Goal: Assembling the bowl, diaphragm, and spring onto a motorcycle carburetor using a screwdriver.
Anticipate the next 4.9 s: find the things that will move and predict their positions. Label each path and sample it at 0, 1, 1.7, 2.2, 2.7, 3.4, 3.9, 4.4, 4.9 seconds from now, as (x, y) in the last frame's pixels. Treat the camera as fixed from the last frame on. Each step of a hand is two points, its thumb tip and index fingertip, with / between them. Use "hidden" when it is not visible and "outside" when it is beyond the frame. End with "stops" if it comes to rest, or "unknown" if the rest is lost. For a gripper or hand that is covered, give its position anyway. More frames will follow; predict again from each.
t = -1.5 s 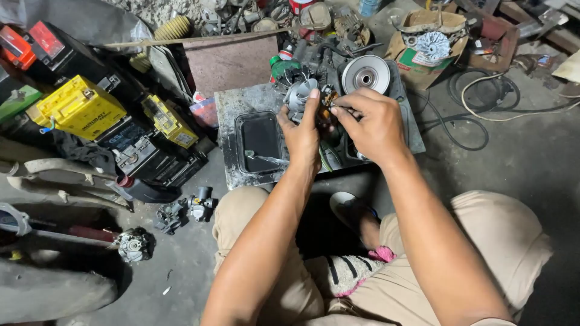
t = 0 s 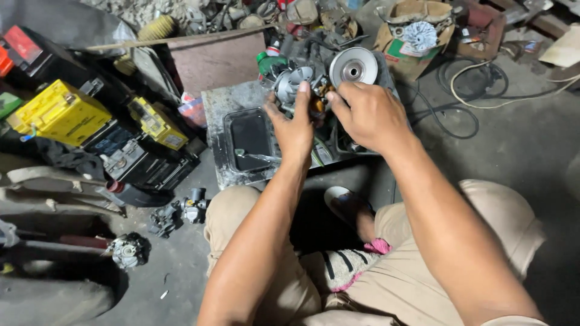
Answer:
silver carburetor body: (300, 91) (314, 92) (322, 93) (325, 95) (324, 90) (320, 93) stops
silver float bowl: hidden hidden hidden hidden hidden (377, 122) (370, 105) (350, 96) (340, 94)
left hand: (304, 86)/(273, 95) (308, 80)/(289, 94) (318, 80)/(296, 94) (320, 78)/(304, 91) (308, 67)/(305, 86) (300, 72)/(303, 89) (300, 75)/(303, 92) (313, 81)/(302, 96) (307, 79)/(304, 94)
right hand: (334, 94)/(349, 105) (340, 98)/(354, 101) (347, 95)/(367, 105) (345, 102)/(361, 104) (367, 148)/(376, 142) (369, 138)/(381, 110) (363, 128)/(369, 80) (343, 114)/(360, 80) (332, 110)/(352, 76)

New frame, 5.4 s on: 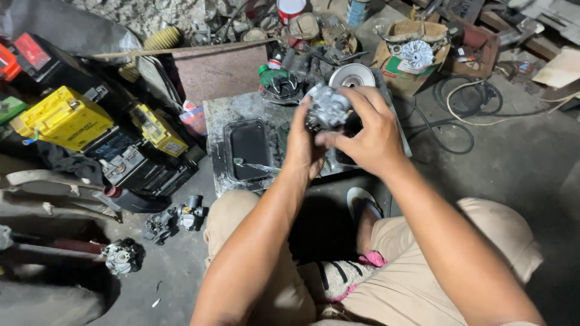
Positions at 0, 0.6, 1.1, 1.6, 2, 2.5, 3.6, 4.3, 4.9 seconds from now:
silver carburetor body: (323, 109) (314, 109) (313, 108) (308, 107) (307, 106) (315, 111) (323, 117) (306, 105) (301, 105)
silver float bowl: (331, 107) (319, 107) (316, 107) (311, 106) (311, 105) (318, 109) (328, 120) (311, 104) (304, 103)
left hand: (312, 89)/(321, 98) (290, 88)/(314, 102) (287, 88)/(312, 103) (283, 85)/(304, 103) (283, 86)/(303, 106) (292, 86)/(311, 104) (308, 97)/(320, 105) (285, 87)/(292, 100) (277, 86)/(299, 101)
right hand: (316, 136)/(341, 89) (360, 154)/(369, 140) (360, 153)/(373, 128) (341, 140)/(342, 130) (343, 133)/(343, 128) (364, 104)/(366, 93) (315, 111)/(323, 96) (334, 130)/(343, 126) (353, 113)/(350, 115)

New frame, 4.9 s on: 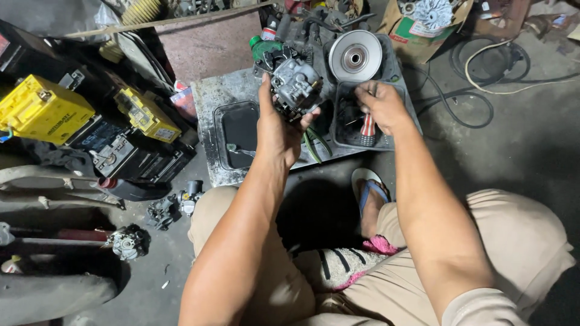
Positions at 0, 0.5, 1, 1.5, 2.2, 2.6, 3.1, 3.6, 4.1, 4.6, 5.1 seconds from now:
silver carburetor body: (295, 88) (291, 87) (296, 88) (287, 87) (278, 78) (283, 83) stops
silver float bowl: (298, 85) (295, 84) (299, 84) (290, 82) (282, 75) (292, 79) (295, 80) (300, 84) stops
red and white handled screwdriver: (368, 124) (362, 115) (359, 122) (356, 128) (353, 101) (338, 102) (338, 100) (343, 91) (351, 89) (348, 90) (354, 86)
left hand: (264, 68)/(293, 82) (258, 70)/(293, 83) (264, 74)/(287, 84) (250, 78)/(290, 88) (243, 74)/(260, 86) (255, 80)/(256, 90) (257, 78)/(263, 87) (274, 79)/(254, 87) (275, 81)/(257, 88) (269, 80)/(246, 88) (272, 77)/(260, 86)
right hand: (358, 90)/(355, 92) (345, 81)/(346, 75) (327, 88)/(325, 86) (412, 80)/(375, 88) (349, 120)/(335, 70) (346, 116)/(340, 90) (346, 115)/(340, 89) (348, 100)/(340, 93) (385, 71)/(387, 68) (373, 92)/(387, 78) (383, 82)/(390, 80)

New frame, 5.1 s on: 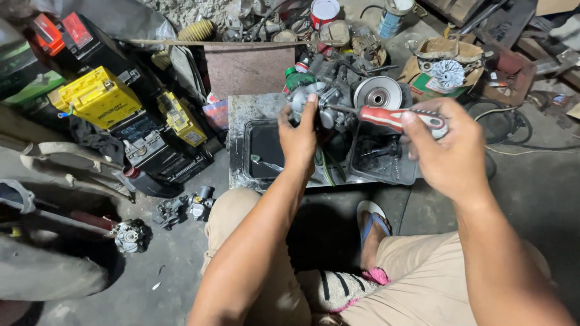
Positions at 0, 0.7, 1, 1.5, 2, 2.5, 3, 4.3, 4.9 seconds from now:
silver carburetor body: (316, 108) (322, 105) (323, 104) (321, 105) (307, 96) (300, 89) (290, 79) (309, 95) (320, 98)
silver float bowl: (333, 107) (328, 103) (330, 102) (339, 109) (324, 101) (319, 102) (311, 92) (310, 116) (328, 128)
red and white handled screwdriver: (381, 117) (392, 127) (392, 127) (389, 130) (382, 125) (371, 130) (328, 159) (310, 158) (310, 158)
left hand: (312, 99)/(295, 106) (299, 91)/(307, 103) (300, 91)/(306, 101) (313, 95)/(294, 101) (301, 90)/(275, 97) (300, 90)/(268, 81) (286, 79)/(255, 72) (299, 78)/(299, 74) (337, 110)/(319, 100)
right hand: (407, 116)/(412, 116) (410, 133)/(420, 117) (413, 133)/(422, 117) (406, 134)/(412, 127) (399, 133)/(411, 112) (395, 130)/(385, 135) (325, 167)/(335, 175) (340, 147)/(340, 143) (387, 149)/(402, 150)

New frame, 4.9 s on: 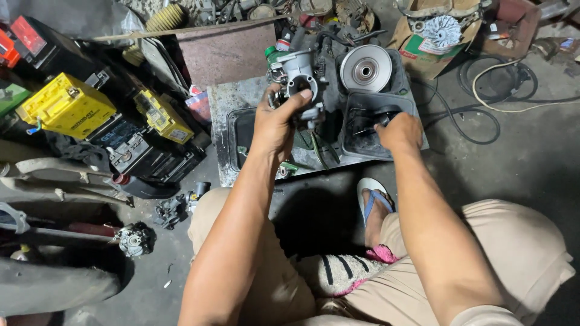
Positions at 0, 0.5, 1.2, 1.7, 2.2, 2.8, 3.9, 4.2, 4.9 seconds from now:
silver carburetor body: (298, 83) (305, 88) (308, 90) (311, 95) (320, 107) (321, 107) stops
silver float bowl: (310, 115) hidden hidden hidden (312, 136) (312, 139) (313, 143) hidden hidden
black diaphragm with slide: (376, 125) (381, 126) (376, 132) (394, 94) (380, 25) (326, 67) (313, 87) (313, 82) (309, 85)
left hand: (317, 95)/(297, 85) (321, 108)/(285, 74) (314, 112)/(274, 72) (323, 105)/(285, 75) (310, 97)/(311, 97) (299, 89)/(317, 91) (296, 87)/(309, 83) (296, 85)/(304, 80) (294, 90)/(295, 77)
right hand: (381, 126)/(398, 125) (385, 131)/(399, 118) (381, 124)/(382, 119) (406, 72)/(413, 69) (415, 14)/(429, 3) (368, 52)/(375, 42) (352, 72)/(351, 51) (349, 68)/(338, 52) (349, 74)/(349, 61)

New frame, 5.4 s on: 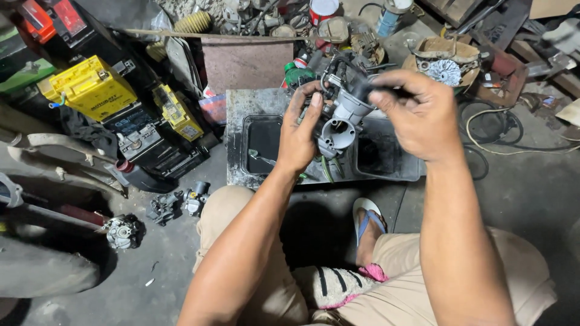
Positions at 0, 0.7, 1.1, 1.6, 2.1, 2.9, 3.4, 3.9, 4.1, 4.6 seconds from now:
silver carburetor body: (343, 120) (329, 108) (325, 106) (327, 107) (339, 122) (339, 122) (334, 120) (329, 121) (336, 123) (346, 131)
black diaphragm with slide: (361, 91) (338, 84) (332, 81) (334, 81) (352, 104) (352, 103) (348, 100) (335, 96) (347, 101) (362, 116)
black round cap with coil spring: (373, 152) (373, 152) (373, 152) (371, 144) (446, 69) hidden hidden (380, 65) (363, 60) (347, 64)
left hand: (316, 95)/(323, 89) (296, 94)/(306, 86) (295, 87)/(291, 84) (290, 99)/(300, 90) (309, 99)/(323, 89) (309, 96)/(328, 92) (303, 95)/(327, 91) (300, 92)/(324, 87) (309, 94)/(324, 88) (328, 104)/(334, 97)
right hand: (371, 91)/(371, 78) (392, 129)/(398, 144) (408, 127)/(407, 121) (371, 147)/(373, 145) (435, 70)/(434, 67) (420, 44)/(433, 36) (413, 51)/(431, 34) (351, 103)/(364, 89) (355, 82)/(371, 76) (352, 56)/(347, 61)

